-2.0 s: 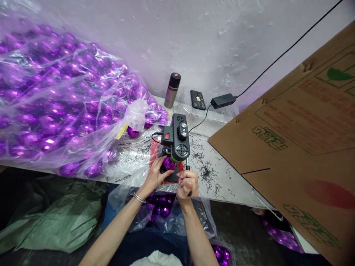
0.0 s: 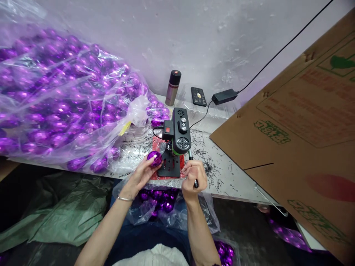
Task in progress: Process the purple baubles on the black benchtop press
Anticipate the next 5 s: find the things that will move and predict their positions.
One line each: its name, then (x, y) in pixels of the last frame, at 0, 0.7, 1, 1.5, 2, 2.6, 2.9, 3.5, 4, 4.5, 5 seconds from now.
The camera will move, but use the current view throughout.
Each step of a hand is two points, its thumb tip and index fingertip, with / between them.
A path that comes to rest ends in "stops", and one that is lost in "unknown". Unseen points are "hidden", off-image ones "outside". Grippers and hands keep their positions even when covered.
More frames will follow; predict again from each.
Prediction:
purple bauble: (155, 159) (169, 158) (171, 159) (171, 160) (172, 160) (169, 162) (163, 177) hidden hidden hidden hidden
purple bauble: (156, 123) (156, 123) (156, 123) (156, 123) (156, 123) (156, 123) (156, 123) (155, 126) (165, 160) (168, 160) (168, 158)
black-handled press lever: (194, 174) (199, 170) (197, 172) (190, 175) (190, 175) (200, 167) (196, 170) (194, 173) (200, 167) stops
left hand: (155, 158)/(157, 155) (172, 164)/(168, 153) (174, 164)/(170, 152) (174, 165)/(170, 153) (175, 165)/(171, 153) (173, 168)/(169, 155) (157, 158)/(156, 147) (162, 125)/(156, 117) (167, 164)/(162, 153) (171, 165)/(166, 154) (170, 164)/(168, 151)
right hand: (192, 167)/(183, 177) (197, 159)/(187, 170) (194, 164)/(185, 174) (190, 175)/(180, 179) (191, 176)/(181, 180) (199, 161)/(189, 172) (196, 164)/(186, 174) (194, 166)/(183, 176) (200, 156)/(190, 171) stops

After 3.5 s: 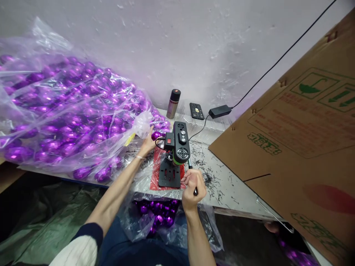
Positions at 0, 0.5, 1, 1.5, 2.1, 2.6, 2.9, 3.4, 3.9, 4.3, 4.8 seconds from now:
purple bauble: (157, 137) (166, 170) (169, 170) (169, 168) (162, 165) (167, 167) (170, 169) (172, 170) stops
black-handled press lever: (194, 182) (199, 175) (199, 176) (198, 176) (197, 177) (198, 178) (198, 179) (198, 180) (191, 184) (193, 184) (191, 185)
left hand: (163, 136)/(158, 129) (168, 174)/(163, 163) (172, 176)/(167, 164) (171, 174)/(169, 161) (165, 168)/(162, 159) (169, 171)/(166, 161) (172, 175)/(170, 163) (173, 176)/(171, 163) stops
right hand: (193, 175)/(184, 185) (199, 165)/(190, 180) (197, 165)/(189, 179) (197, 166)/(188, 180) (196, 168)/(188, 181) (196, 169)/(188, 181) (196, 169)/(188, 181) (196, 171)/(188, 183) (192, 181)/(182, 189) (192, 181)/(184, 190) (192, 186)/(183, 190)

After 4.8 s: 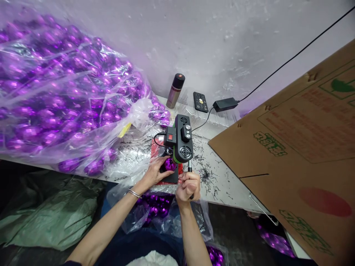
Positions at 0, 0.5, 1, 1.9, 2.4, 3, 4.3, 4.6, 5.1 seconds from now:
purple bauble: (112, 155) (112, 155) (112, 155) (108, 151) (142, 156) (163, 165) (169, 163) stops
black-handled press lever: (190, 184) (186, 183) (201, 179) (195, 182) (194, 181) (198, 181) (202, 180) (199, 182) (190, 183)
left hand: (172, 171)/(170, 157) (172, 171)/(170, 157) (170, 171)/(168, 157) (115, 154)/(117, 145) (142, 149)/(142, 149) (166, 169)/(162, 157) (169, 168)/(167, 156) stops
right hand: (192, 185)/(181, 187) (188, 184)/(178, 187) (198, 172)/(189, 183) (194, 175)/(184, 186) (193, 176)/(183, 186) (197, 173)/(188, 184) (201, 169)/(190, 182) (198, 173)/(188, 185) (190, 182)/(180, 187)

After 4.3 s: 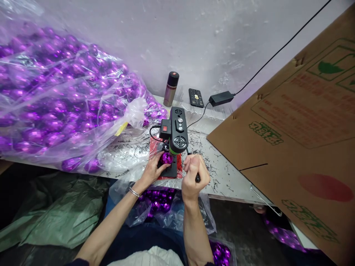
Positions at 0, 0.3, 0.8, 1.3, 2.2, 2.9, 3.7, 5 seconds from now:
black-handled press lever: (195, 169) (193, 171) (186, 175) (186, 175) (181, 173) (180, 174) (189, 173) (192, 171)
left hand: (168, 164)/(165, 153) (169, 165)/(167, 153) (169, 166)/(167, 153) (169, 165)/(167, 153) (170, 165)/(167, 153) (169, 165)/(167, 154) (169, 165)/(167, 153) (131, 119)/(134, 111)
right hand: (193, 159)/(184, 172) (191, 163)/(182, 175) (186, 174)/(177, 180) (187, 176)/(177, 180) (178, 177)/(174, 178) (175, 176)/(172, 177) (187, 168)/(180, 177) (189, 164)/(183, 177)

